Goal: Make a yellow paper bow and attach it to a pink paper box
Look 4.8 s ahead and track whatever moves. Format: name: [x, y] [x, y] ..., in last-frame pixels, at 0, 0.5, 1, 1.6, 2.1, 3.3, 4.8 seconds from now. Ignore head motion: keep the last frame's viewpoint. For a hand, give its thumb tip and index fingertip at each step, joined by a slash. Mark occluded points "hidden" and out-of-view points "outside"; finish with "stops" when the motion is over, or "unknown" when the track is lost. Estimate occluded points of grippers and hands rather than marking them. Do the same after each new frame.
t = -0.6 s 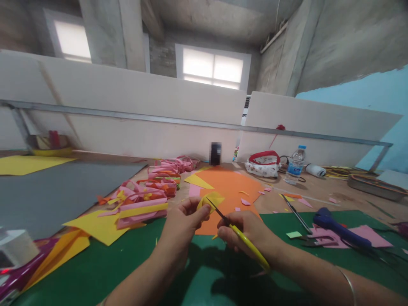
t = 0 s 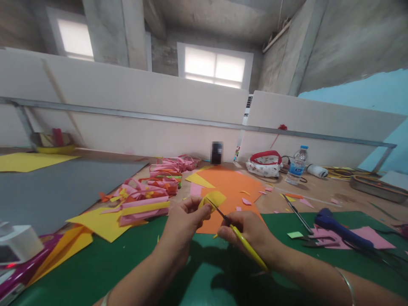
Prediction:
right hand: [217, 232]/[223, 238] [217, 235]/[226, 239] [220, 236]/[218, 231] [216, 231]/[222, 237] [216, 231]/[223, 238] [221, 233]/[219, 229] [218, 231]/[225, 235]

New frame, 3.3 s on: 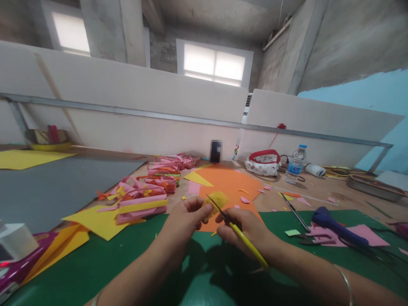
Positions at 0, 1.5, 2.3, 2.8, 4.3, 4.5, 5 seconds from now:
yellow-handled scissors: [231, 225] [230, 226] [230, 226] [230, 226] [231, 224] [241, 208] [249, 201]
folded yellow paper bow piece: [215, 201] [213, 200] [214, 204] [216, 205] [206, 195] [205, 194] [221, 207]
left hand: [217, 205]/[211, 212] [215, 205]/[211, 210] [215, 207]/[210, 214] [219, 208]/[212, 217] [207, 197]/[206, 206] [207, 194]/[205, 204] [221, 208]/[216, 218]
right hand: [219, 231]/[217, 227] [216, 229]/[223, 233] [218, 231]/[220, 230] [223, 230]/[221, 230] [228, 232]/[221, 227] [230, 217]/[226, 209] [231, 207]/[232, 197]

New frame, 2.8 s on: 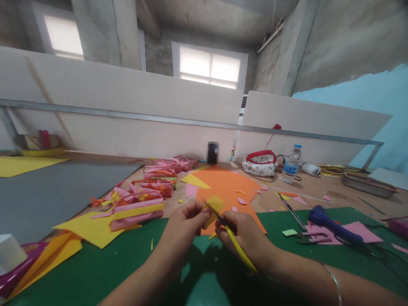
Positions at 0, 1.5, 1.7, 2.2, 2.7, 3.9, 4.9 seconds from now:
yellow-handled scissors: [227, 229] [229, 227] [238, 210] [245, 202] [243, 205] [227, 227] [227, 227]
folded yellow paper bow piece: [213, 207] [203, 198] [201, 197] [218, 210] [206, 201] [205, 199] [207, 203]
left hand: [215, 211]/[208, 220] [204, 200]/[202, 209] [203, 196]/[202, 207] [217, 211]/[213, 221] [208, 204]/[205, 208] [209, 202]/[205, 208] [212, 204]/[208, 207]
right hand: [221, 232]/[218, 233] [225, 235]/[219, 229] [227, 220]/[223, 211] [228, 209]/[229, 199] [228, 209]/[228, 206] [214, 233]/[216, 228] [215, 234]/[218, 230]

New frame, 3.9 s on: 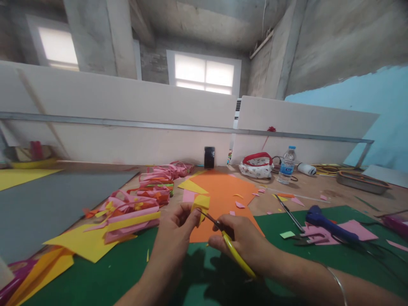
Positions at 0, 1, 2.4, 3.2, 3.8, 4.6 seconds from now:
yellow-handled scissors: [224, 233] [224, 232] [227, 231] [227, 229] [233, 213] [235, 215]
folded yellow paper bow piece: [201, 206] [203, 209] [204, 212] [204, 212] [208, 212] [213, 217]
left hand: [204, 209]/[201, 214] [208, 210]/[204, 213] [206, 214]/[202, 214] [208, 213]/[203, 215] [210, 214]/[203, 217] [217, 222]/[212, 225]
right hand: [211, 240]/[213, 235] [212, 241]/[216, 236] [211, 240]/[224, 238] [212, 240]/[227, 238] [215, 226]/[218, 210] [218, 225]/[220, 216]

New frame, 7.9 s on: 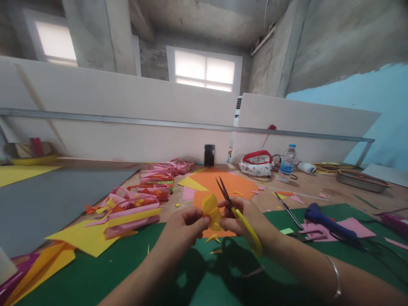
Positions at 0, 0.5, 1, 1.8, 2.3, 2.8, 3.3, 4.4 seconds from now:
yellow-handled scissors: [233, 210] [240, 208] [238, 224] stops
folded yellow paper bow piece: [212, 213] [202, 204] [205, 208] [209, 212] [208, 212] [209, 212] [209, 213] [205, 218]
left hand: [214, 218]/[211, 225] [207, 211]/[204, 215] [209, 217]/[209, 220] [211, 216]/[208, 226] [211, 217]/[209, 226] [212, 217]/[209, 228] [214, 218]/[207, 232] [217, 215]/[212, 225]
right hand: [221, 225]/[218, 209] [229, 222]/[225, 214] [225, 243]/[240, 234] [225, 247]/[244, 236] [225, 244]/[245, 235] [226, 243]/[244, 235] [224, 245]/[243, 235] [221, 246]/[236, 233]

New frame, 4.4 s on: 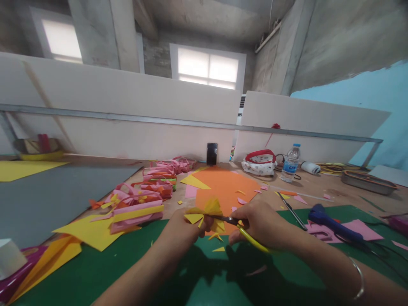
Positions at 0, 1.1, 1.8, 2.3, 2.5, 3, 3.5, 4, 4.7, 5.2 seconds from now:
yellow-handled scissors: [239, 224] [248, 217] [238, 212] [237, 213] [237, 212] [260, 184] [249, 214] [243, 223] [238, 225] [238, 223]
folded yellow paper bow piece: [208, 216] [206, 212] [215, 222] [215, 221] [213, 221] [210, 217] [206, 208] [210, 212] [212, 213] [214, 214]
left hand: [220, 213]/[215, 223] [217, 213]/[208, 223] [224, 225]/[223, 225] [222, 222]/[218, 228] unknown
right hand: [224, 244]/[238, 232] [239, 239]/[236, 221] [231, 224]/[224, 216] [232, 226]/[227, 221] [233, 223]/[225, 216] [255, 188]/[251, 184] [252, 222]/[242, 221] [248, 231]/[246, 234] [241, 229]/[237, 232] [241, 228]/[238, 233]

